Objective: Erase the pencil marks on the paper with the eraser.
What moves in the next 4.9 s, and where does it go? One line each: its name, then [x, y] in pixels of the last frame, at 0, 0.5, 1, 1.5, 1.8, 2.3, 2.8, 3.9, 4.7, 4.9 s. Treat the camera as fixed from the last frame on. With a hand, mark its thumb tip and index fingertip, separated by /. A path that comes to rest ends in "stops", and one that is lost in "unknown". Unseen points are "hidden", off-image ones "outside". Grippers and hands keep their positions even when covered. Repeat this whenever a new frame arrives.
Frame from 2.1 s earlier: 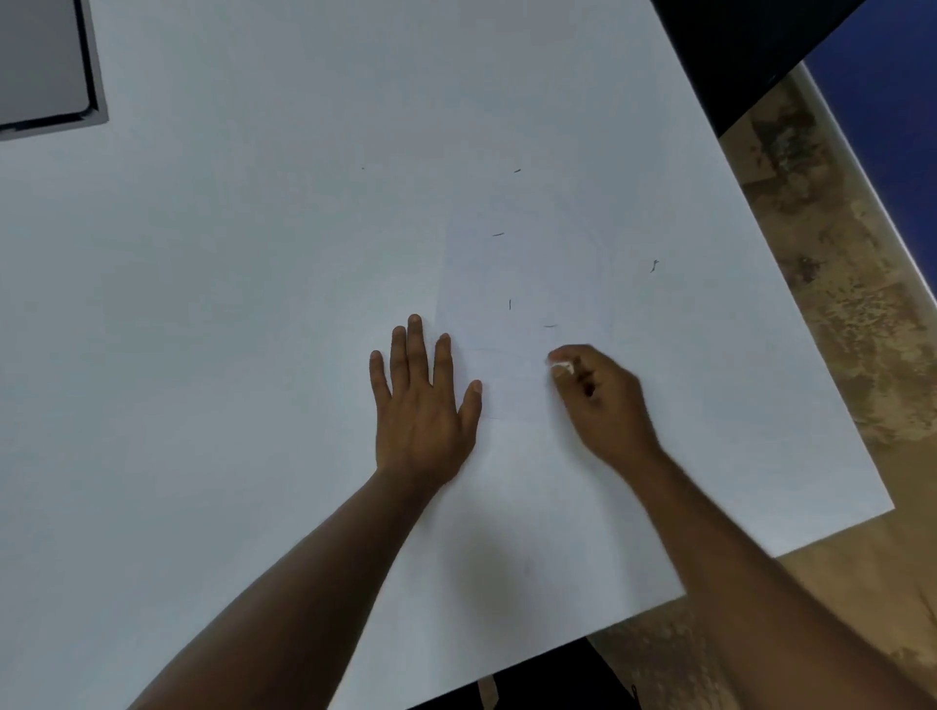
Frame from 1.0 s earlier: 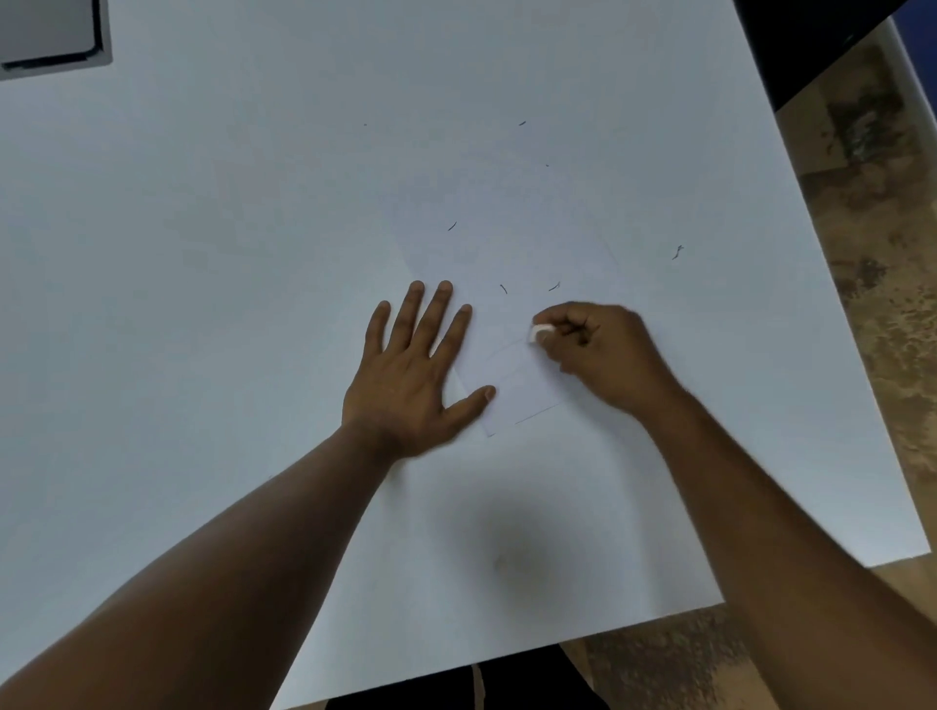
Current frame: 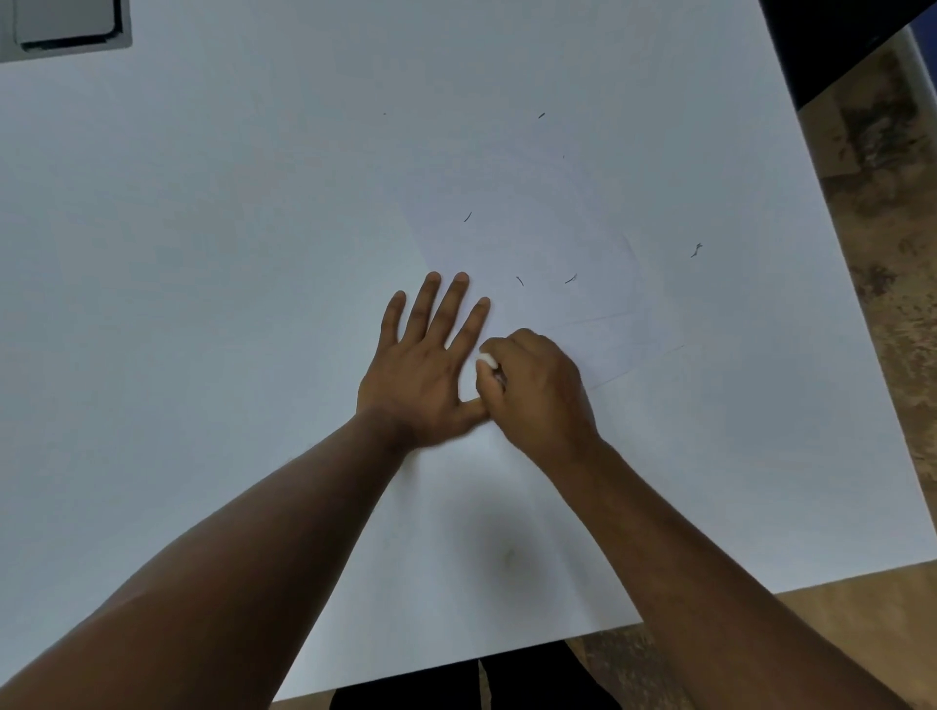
small white eraser: [489, 362] [570, 331] [521, 337] [489, 340] [505, 392] [501, 410] [490, 345] [487, 337] [506, 367] [529, 407]
left hand: [503, 378]/[482, 297] [494, 358]/[465, 287] [471, 307]/[454, 262] [468, 306]/[458, 266] [467, 306]/[456, 266] [467, 305]/[458, 264] [471, 306]/[458, 266] stops
right hand: [487, 363]/[486, 358] [561, 326]/[554, 326] [519, 333]/[519, 332] [496, 335]/[495, 339] [515, 393]/[517, 401] [509, 410]/[509, 411] [503, 338]/[518, 352] [496, 333]/[508, 352] [520, 363]/[535, 379] [537, 408]/[554, 425]

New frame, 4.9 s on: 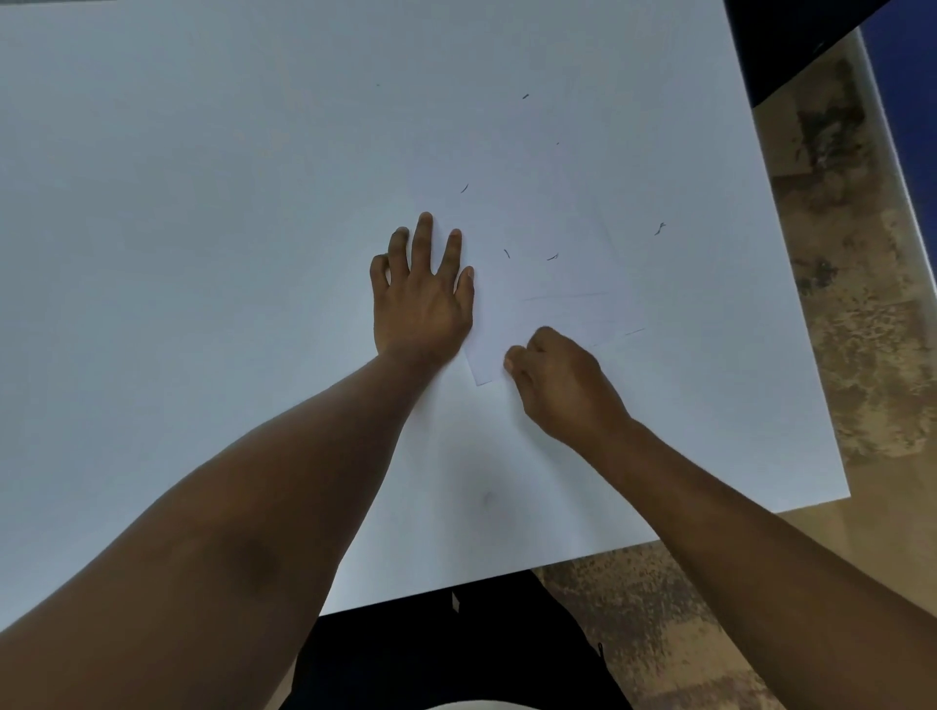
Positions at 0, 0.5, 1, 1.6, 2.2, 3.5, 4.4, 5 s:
small white eraser: [508, 363] [483, 323] [474, 308] [541, 337] [505, 319] [560, 256] [531, 297] [508, 342]
white sheet of paper: [518, 255] [518, 255] [518, 255] [510, 265] [487, 278] [488, 270] stops
left hand: [461, 272]/[445, 234] [456, 272]/[446, 234] [455, 273]/[446, 235] [460, 286]/[443, 242] [510, 347]/[464, 270] [514, 346]/[468, 269] [511, 343]/[466, 268] [492, 329]/[468, 268]
right hand: [516, 364]/[530, 380] [499, 323]/[489, 319] [484, 309]/[478, 308] [548, 338]/[534, 328] [505, 323]/[509, 328] [573, 263]/[562, 258] [536, 292]/[529, 293] [510, 339]/[507, 339]

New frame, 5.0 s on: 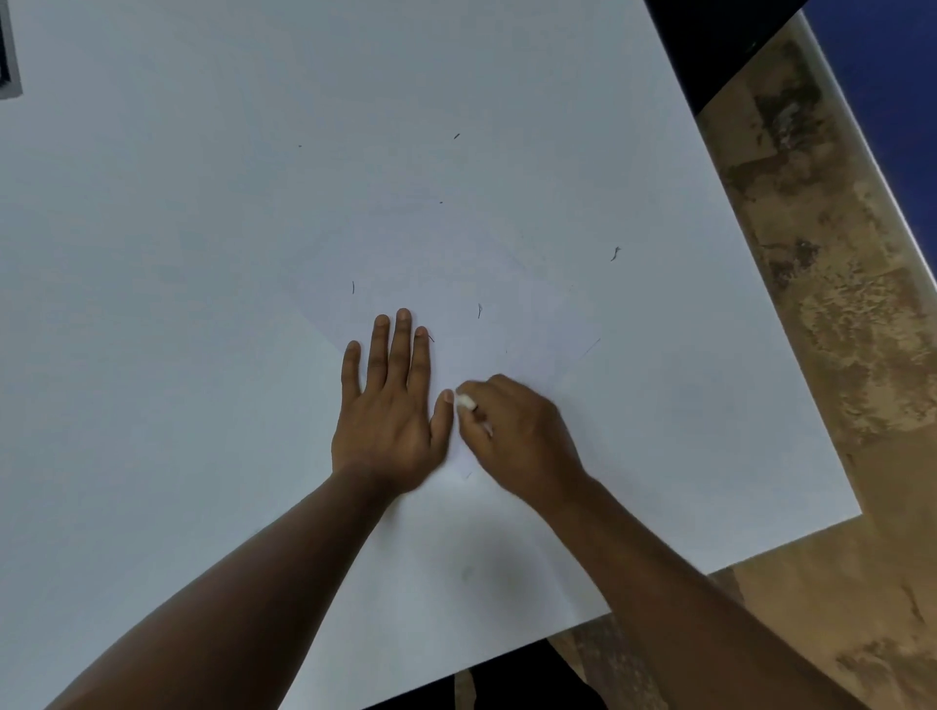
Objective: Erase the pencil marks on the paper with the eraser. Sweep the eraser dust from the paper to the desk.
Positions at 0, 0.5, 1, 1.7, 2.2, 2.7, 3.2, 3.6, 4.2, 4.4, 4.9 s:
small white eraser: [466, 401] [529, 346] [568, 336] [507, 404] [559, 347] [589, 318] [533, 331] [567, 334] [540, 368] [541, 386] [506, 389]
left hand: [448, 389]/[417, 325] [447, 389]/[417, 325] [444, 391]/[421, 328] [487, 434]/[423, 360] [494, 435]/[427, 359] [492, 437]/[426, 359] [490, 437]/[425, 360] [487, 438]/[425, 358] [548, 379]/[528, 341] [520, 373]/[534, 367] [487, 346]/[492, 385]
right hand: [467, 399]/[465, 398] [535, 344]/[530, 348] [570, 338]/[566, 347] [510, 403]/[508, 408] [570, 350]/[565, 358] [606, 324]/[602, 328] [546, 347]/[544, 346] [576, 332]/[564, 332] [564, 381]/[539, 355] [557, 386]/[524, 372] [506, 394]/[487, 383]

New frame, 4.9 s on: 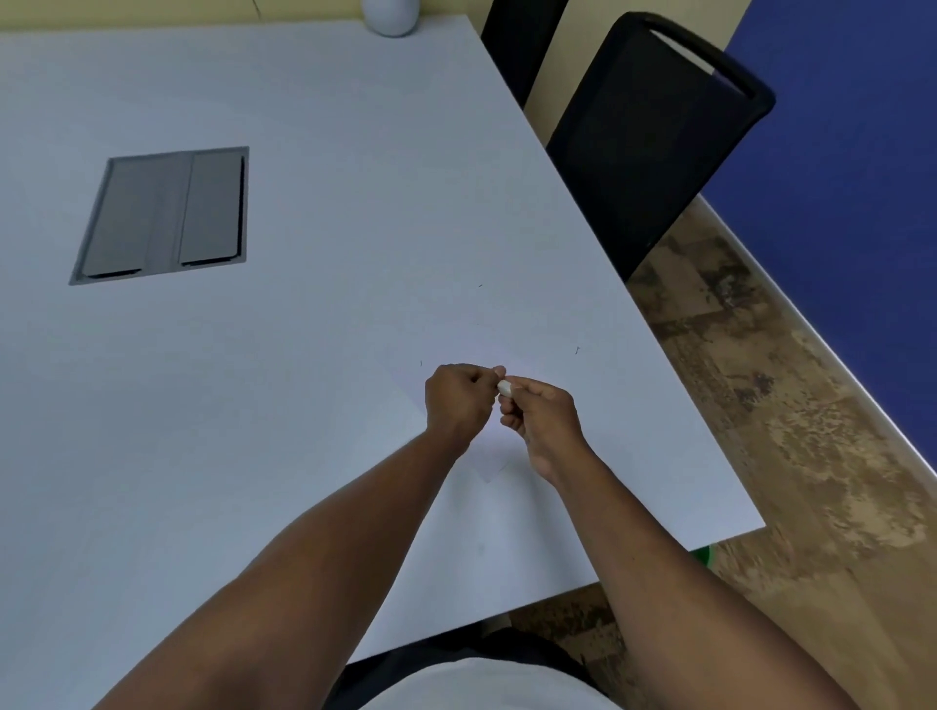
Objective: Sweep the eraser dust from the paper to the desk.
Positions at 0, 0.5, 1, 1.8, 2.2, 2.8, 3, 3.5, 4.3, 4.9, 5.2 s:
small white eraser: [505, 388] [537, 375] [585, 364] [578, 368] [586, 364] [546, 415] [536, 437] [465, 445] [485, 416] [498, 436] [497, 433]
left hand: [496, 369]/[499, 391] [510, 339]/[489, 379] [559, 324]/[549, 352] [574, 357]/[573, 366] [562, 352]/[565, 366] [448, 426]/[430, 426] [458, 450]/[425, 435] [460, 456]/[422, 418] [465, 461]/[425, 417] [467, 472]/[435, 415] [467, 474]/[429, 415]
right hand: [505, 390]/[496, 385] [538, 376]/[532, 376] [586, 366]/[581, 363] [584, 371]/[571, 362] [585, 365]/[577, 362] [547, 418]/[552, 429] [533, 439]/[530, 445] [472, 447]/[465, 441] [485, 416]/[480, 421] [499, 435]/[486, 416] [501, 428]/[495, 406]

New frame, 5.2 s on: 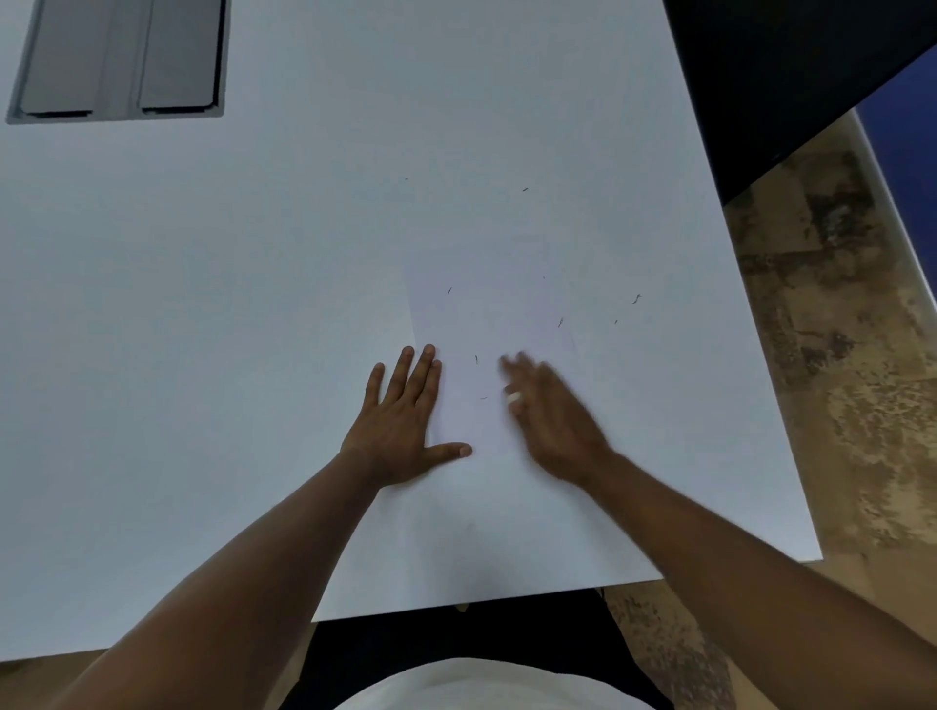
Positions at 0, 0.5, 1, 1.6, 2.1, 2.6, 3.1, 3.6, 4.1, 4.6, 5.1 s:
small white eraser: [514, 397] [574, 371] [591, 357] [588, 329] [463, 350] [420, 327] [499, 301] [543, 276] [430, 340] [444, 297] [431, 290]
left hand: [468, 443]/[434, 359] [471, 439]/[435, 356] [471, 440]/[435, 356] [471, 437]/[431, 355] [475, 437]/[434, 351] [474, 436]/[436, 350] [472, 436]/[430, 351] [466, 431]/[432, 352] [443, 383]/[417, 299] stops
right hand: [519, 394]/[518, 361] [583, 365]/[591, 335] [597, 358]/[600, 333] [595, 328]/[600, 316] [467, 348]/[463, 320] [428, 327]/[424, 302] [502, 299]/[511, 280] [545, 278]/[547, 279] [432, 339]/[428, 330] [449, 289]/[448, 294] [434, 281]/[436, 285]

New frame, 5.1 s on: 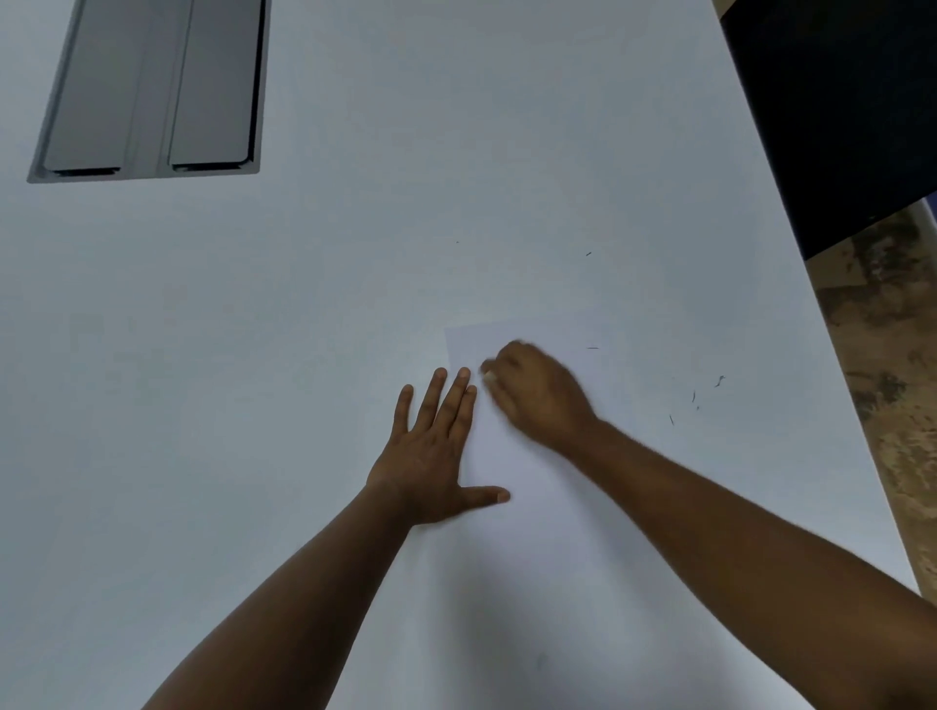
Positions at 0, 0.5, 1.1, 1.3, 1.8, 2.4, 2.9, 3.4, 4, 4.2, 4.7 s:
small white eraser: [488, 376] [473, 369] [499, 394] [618, 365] [609, 408] [555, 518] [612, 503] [527, 525] [526, 519] [603, 415] [555, 407]
left hand: [509, 488]/[468, 381] [510, 487]/[469, 381] [510, 485]/[467, 381] [509, 486]/[467, 381] [508, 484]/[468, 382] [471, 430]/[465, 377] [486, 445]/[465, 381] [512, 482]/[499, 428] stops
right hand: [493, 369]/[491, 368] [479, 367]/[477, 365] [505, 393]/[503, 391] [623, 370]/[618, 373] [614, 418]/[612, 409] [581, 525]/[563, 517] [618, 509]/[613, 519] [533, 529]/[528, 526] [532, 520]/[528, 512] [611, 419]/[619, 438] [551, 405]/[568, 414]

